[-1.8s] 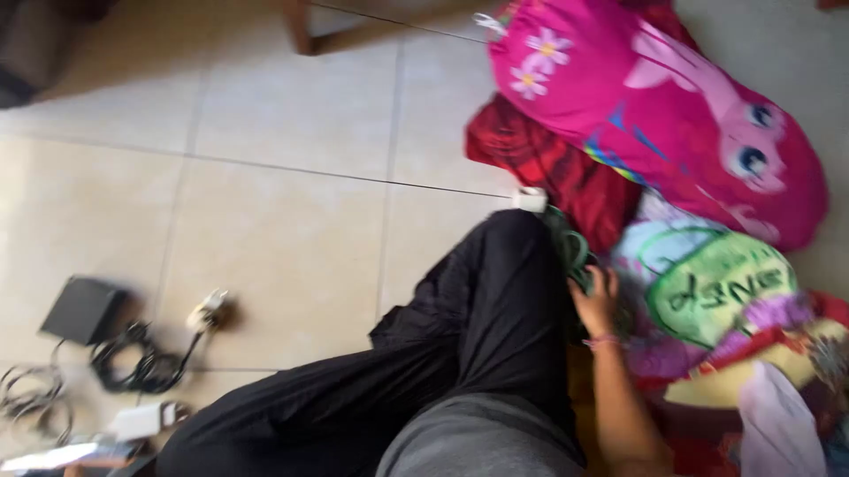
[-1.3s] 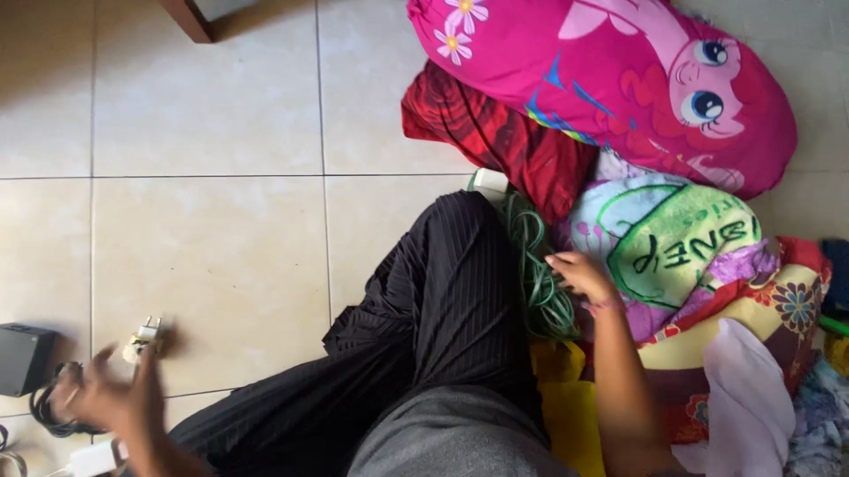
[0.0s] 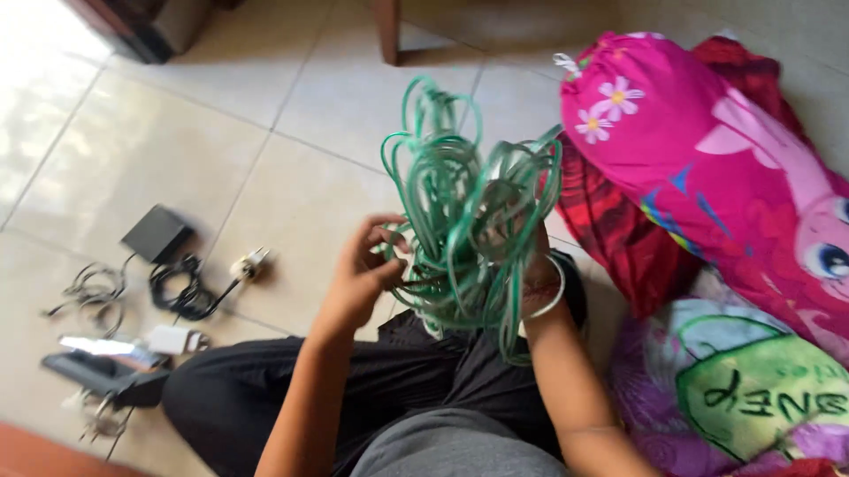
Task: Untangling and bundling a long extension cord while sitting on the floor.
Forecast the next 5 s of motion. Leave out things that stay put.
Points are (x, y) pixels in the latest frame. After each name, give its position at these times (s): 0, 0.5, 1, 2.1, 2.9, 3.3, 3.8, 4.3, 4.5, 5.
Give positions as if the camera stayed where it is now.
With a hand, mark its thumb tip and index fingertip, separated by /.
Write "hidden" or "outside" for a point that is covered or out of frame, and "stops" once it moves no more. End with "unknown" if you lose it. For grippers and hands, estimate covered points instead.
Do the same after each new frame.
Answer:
green extension cord with white sockets: (464, 219) (382, 187) (333, 197) (349, 216) (361, 244) (357, 223) (355, 229) (363, 250) (347, 251) (358, 251)
left hand: (415, 273)/(411, 222) (328, 166)/(312, 161) (201, 174)/(191, 151) (353, 289)/(319, 245) (369, 283)/(345, 262) (372, 324)/(351, 267) (340, 312)/(347, 290) (345, 320)/(331, 306) (327, 307)/(299, 305) (361, 281)/(350, 259)
right hand: (524, 206)/(495, 194) (437, 361)/(421, 348) (655, 221)/(647, 225) (489, 181)/(489, 160) (390, 272)/(381, 248) (406, 261)/(402, 251) (358, 266)/(356, 248) (396, 256)/(403, 253) (407, 263)/(415, 261) (384, 304)/(402, 253)

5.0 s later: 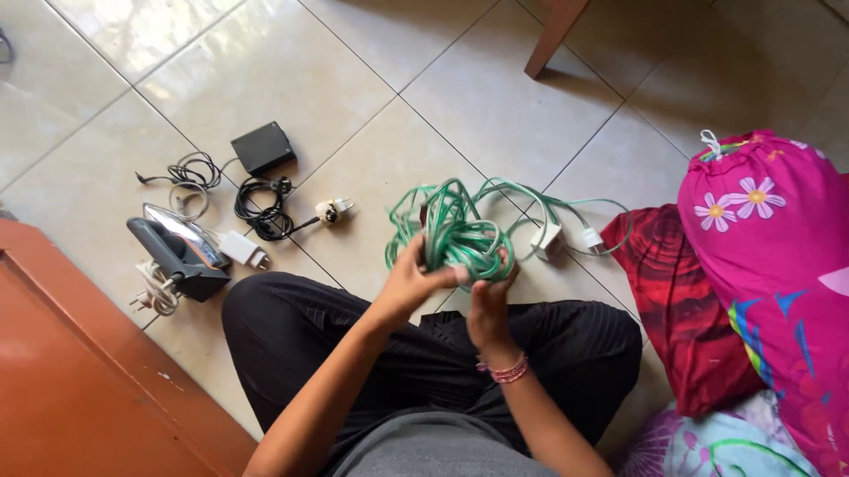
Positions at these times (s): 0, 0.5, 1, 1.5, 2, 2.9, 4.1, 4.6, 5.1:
green extension cord with white sockets: (451, 232) (431, 222) (421, 221) (444, 239) (434, 234) (437, 232) (472, 225) (449, 219) (431, 213)
left hand: (454, 261)/(447, 236) (449, 267)/(428, 226) (437, 282)/(437, 229) (444, 280)/(451, 240) (444, 294)/(468, 237) (442, 291)/(455, 255) (472, 242)/(460, 203) (422, 254)/(441, 251) (439, 246)/(425, 235)
right hand: (466, 291)/(493, 250) (441, 271)/(464, 252) (460, 290)/(486, 217) (447, 297)/(462, 244) (453, 286)/(463, 227) (454, 273)/(462, 254) (488, 235)/(488, 221) (579, 191)/(580, 166) (448, 274)/(445, 251)

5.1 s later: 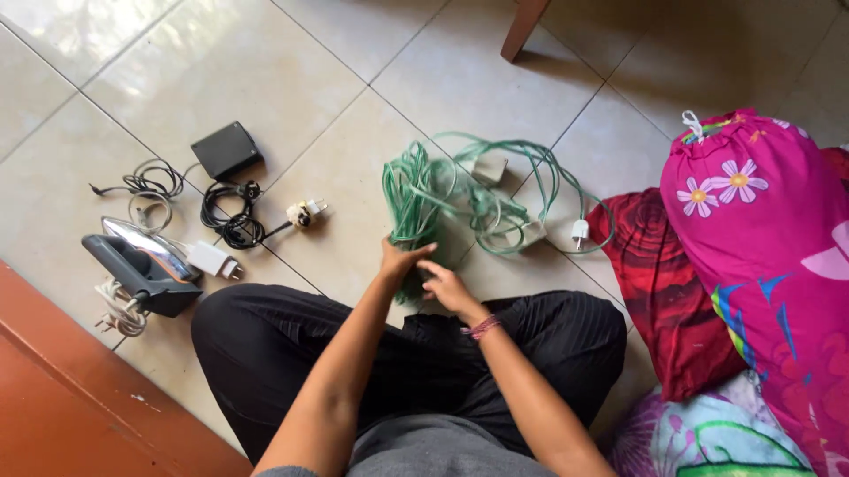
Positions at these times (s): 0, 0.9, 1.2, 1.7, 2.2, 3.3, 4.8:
green extension cord with white sockets: (418, 212) (198, 191) (296, 161) (334, 165) (176, 150) (371, 212) (414, 210)
left hand: (428, 245)/(414, 235) (172, 245)/(144, 221) (294, 225)/(265, 196) (336, 238)/(317, 196) (235, 193)/(202, 173) (377, 235)/(365, 225) (448, 165)/(448, 177)
right hand: (438, 273)/(434, 250) (676, 137)/(663, 133) (624, 153)/(620, 153) (467, 222)/(460, 202) (610, 157)/(612, 164) (587, 198)/(593, 191) (486, 221)/(516, 182)

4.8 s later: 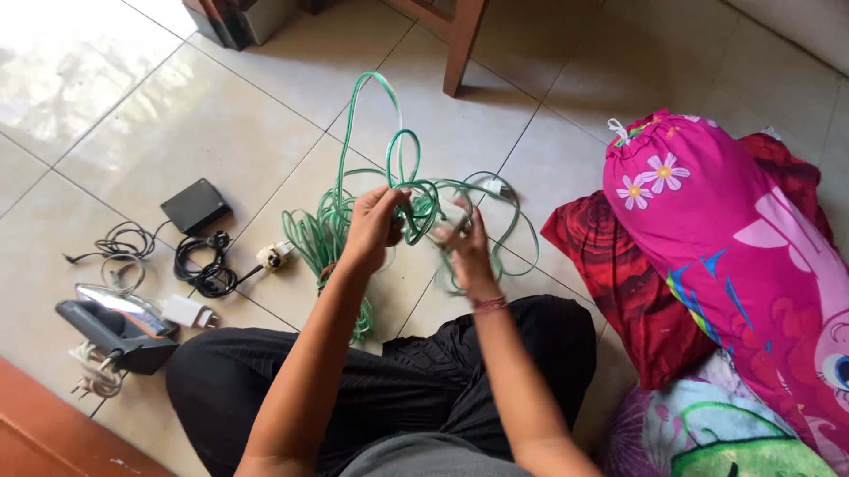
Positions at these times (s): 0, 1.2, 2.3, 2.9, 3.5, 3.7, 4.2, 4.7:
green extension cord with white sockets: (371, 238) (350, 263) (358, 265) (361, 259) (354, 268) (352, 266) (350, 271) (354, 273)
left hand: (397, 193)/(398, 204) (475, 315)/(477, 298) (453, 311)/(444, 277) (322, 231)/(329, 219) (391, 296)/(397, 279) (400, 295)/(398, 283) (409, 368)/(408, 341) (336, 320)/(332, 288)
right hand: (441, 241)/(466, 202) (424, 265)/(422, 244) (469, 252)/(445, 250) (506, 238)/(480, 249) (419, 340)/(411, 310) (434, 345)/(413, 303) (389, 310)/(406, 261) (396, 382)/(381, 327)

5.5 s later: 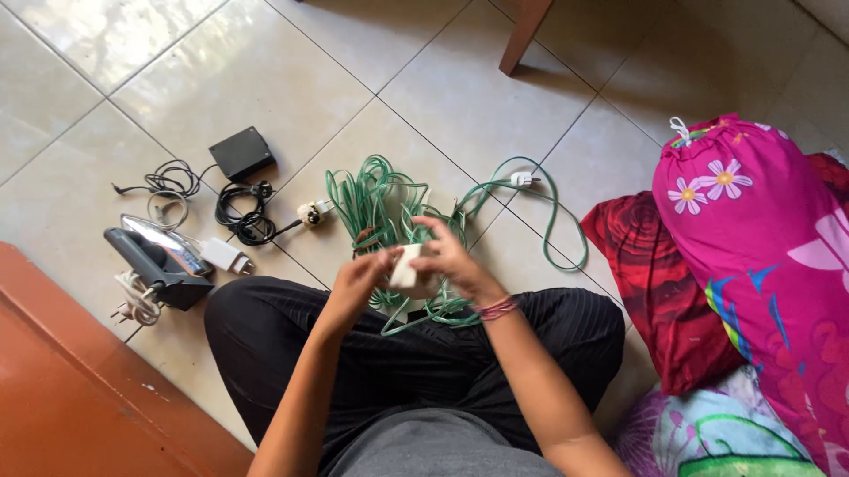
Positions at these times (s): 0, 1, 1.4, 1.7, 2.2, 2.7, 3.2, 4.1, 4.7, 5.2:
green extension cord with white sockets: (385, 238) (380, 241) (372, 239) (371, 230) (367, 220) (294, 67) outside outside outside (271, 154)
left hand: (382, 258)/(379, 242) (316, 227)/(318, 223) (318, 211)/(321, 198) (351, 233)/(344, 209) (369, 232)/(338, 233) (278, 133)/(232, 92) outside outside (226, 66)/outside (267, 199)/(212, 167)
right hand: (414, 263)/(408, 228) (699, 284)/(700, 274) (679, 263)/(680, 255) (460, 286)/(456, 286) (379, 314)/(388, 284) (492, 314)/(487, 284) (435, 209)/(444, 175) (511, 139)/(568, 98) (475, 153)/(524, 101) (513, 127)/(500, 97)

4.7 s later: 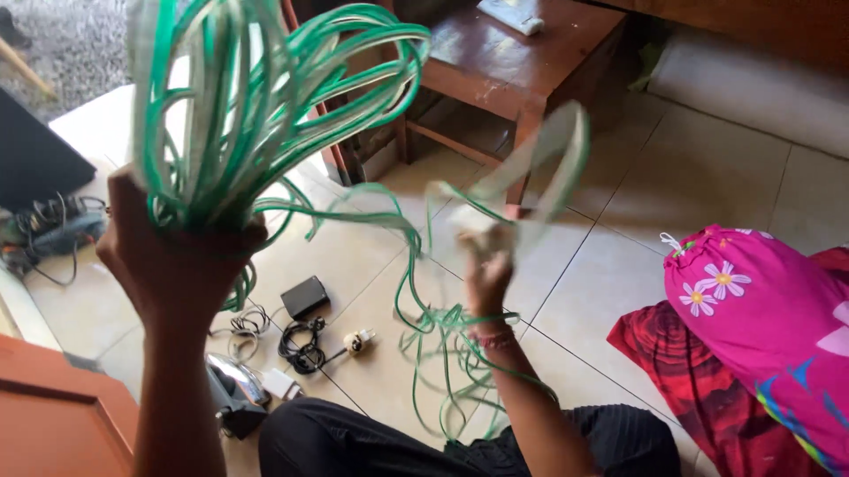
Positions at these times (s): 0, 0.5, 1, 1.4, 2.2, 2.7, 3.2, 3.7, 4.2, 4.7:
green extension cord with white sockets: (239, 139) (290, 267) (351, 285) (291, 268) (326, 234) (392, 303) (376, 300) (295, 301) (166, 315) (238, 322)
left hand: (257, 217)/(168, 185) (284, 301)/(246, 279) (365, 314)/(346, 305) (309, 307)/(297, 291) (301, 275)/(284, 244) (358, 347)/(361, 300) (376, 325)/(373, 303) (296, 328)/(298, 312) (173, 320)/(178, 324) (249, 340)/(240, 320)
right hand: (448, 256)/(483, 214) (480, 233)/(468, 212) (438, 295)/(409, 285) (524, 296)/(515, 280) (411, 400)/(410, 406) (566, 196)/(567, 198) (469, 202)/(473, 199) (437, 305)/(445, 267) (594, 234)/(607, 228) (507, 270)/(516, 254)

